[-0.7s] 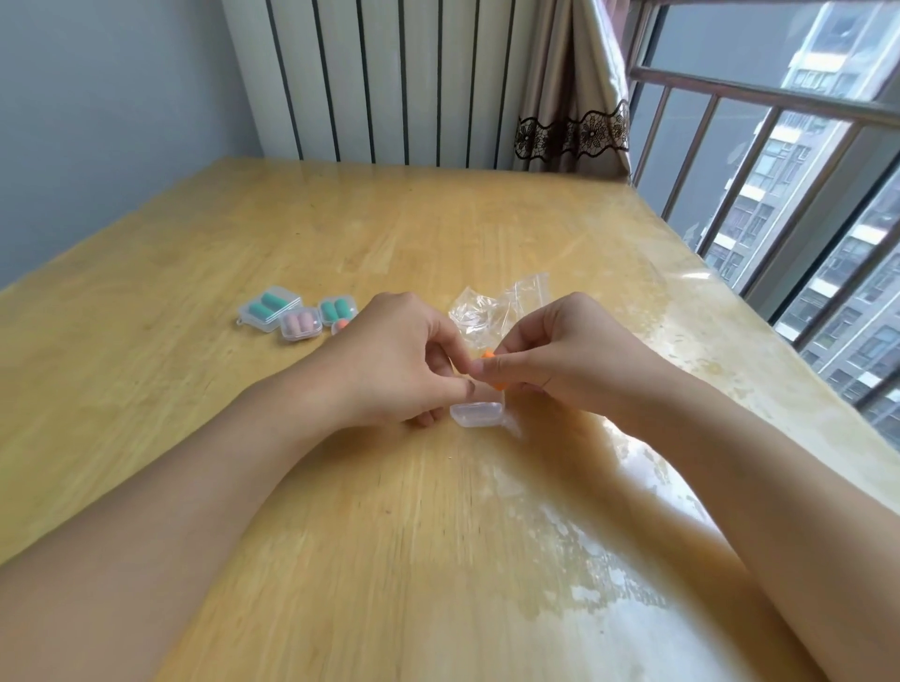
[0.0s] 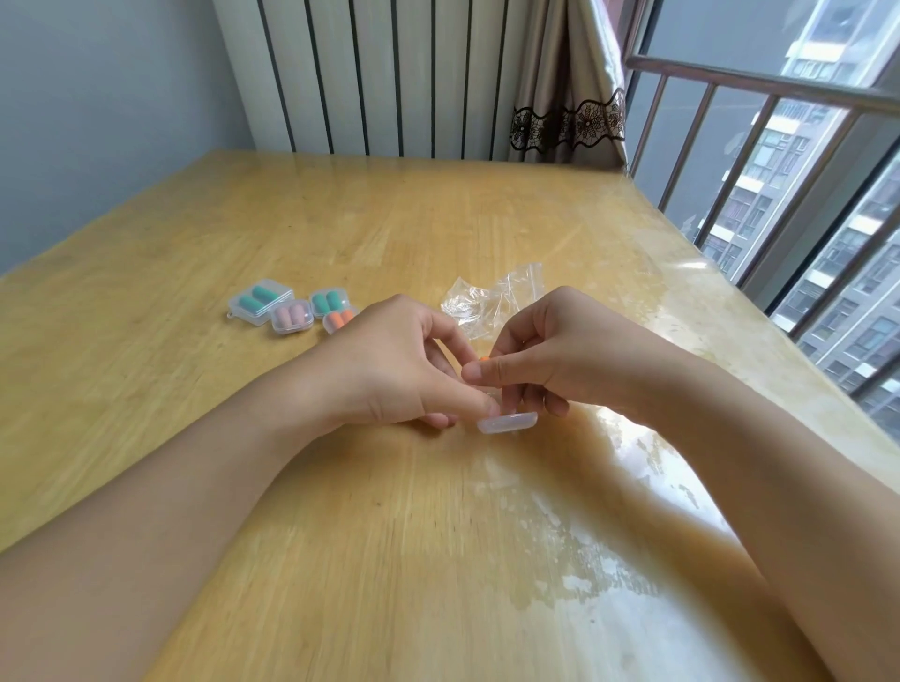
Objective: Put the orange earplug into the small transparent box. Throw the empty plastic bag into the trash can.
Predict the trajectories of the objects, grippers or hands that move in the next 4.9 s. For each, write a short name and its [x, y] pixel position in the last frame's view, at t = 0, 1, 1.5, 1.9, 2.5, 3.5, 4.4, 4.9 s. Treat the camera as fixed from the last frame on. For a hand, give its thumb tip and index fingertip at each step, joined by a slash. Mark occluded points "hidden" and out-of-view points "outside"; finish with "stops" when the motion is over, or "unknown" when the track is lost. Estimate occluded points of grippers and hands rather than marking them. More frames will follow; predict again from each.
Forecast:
small transparent box: [503, 413] [497, 405] [488, 412] [489, 392] [490, 408] [439, 343] [470, 340] hidden
orange earplug: hidden [497, 391] [496, 398] [496, 392] [497, 413] [446, 343] [478, 339] hidden
empty clear plastic bag: [489, 301] [489, 301] [489, 301] [489, 301] [489, 301] [492, 294] [726, 354] outside
left hand: [499, 412]/[484, 385] [494, 402]/[481, 375] [485, 399]/[483, 382] [476, 357]/[481, 377] [508, 405]/[487, 382] [476, 356]/[447, 341] [675, 262]/[693, 317] outside
right hand: [463, 379]/[496, 391] [500, 408]/[483, 374] [494, 437]/[492, 409] [498, 365]/[486, 367] [487, 387]/[479, 370] [507, 292]/[535, 311] [844, 269]/[818, 297] outside

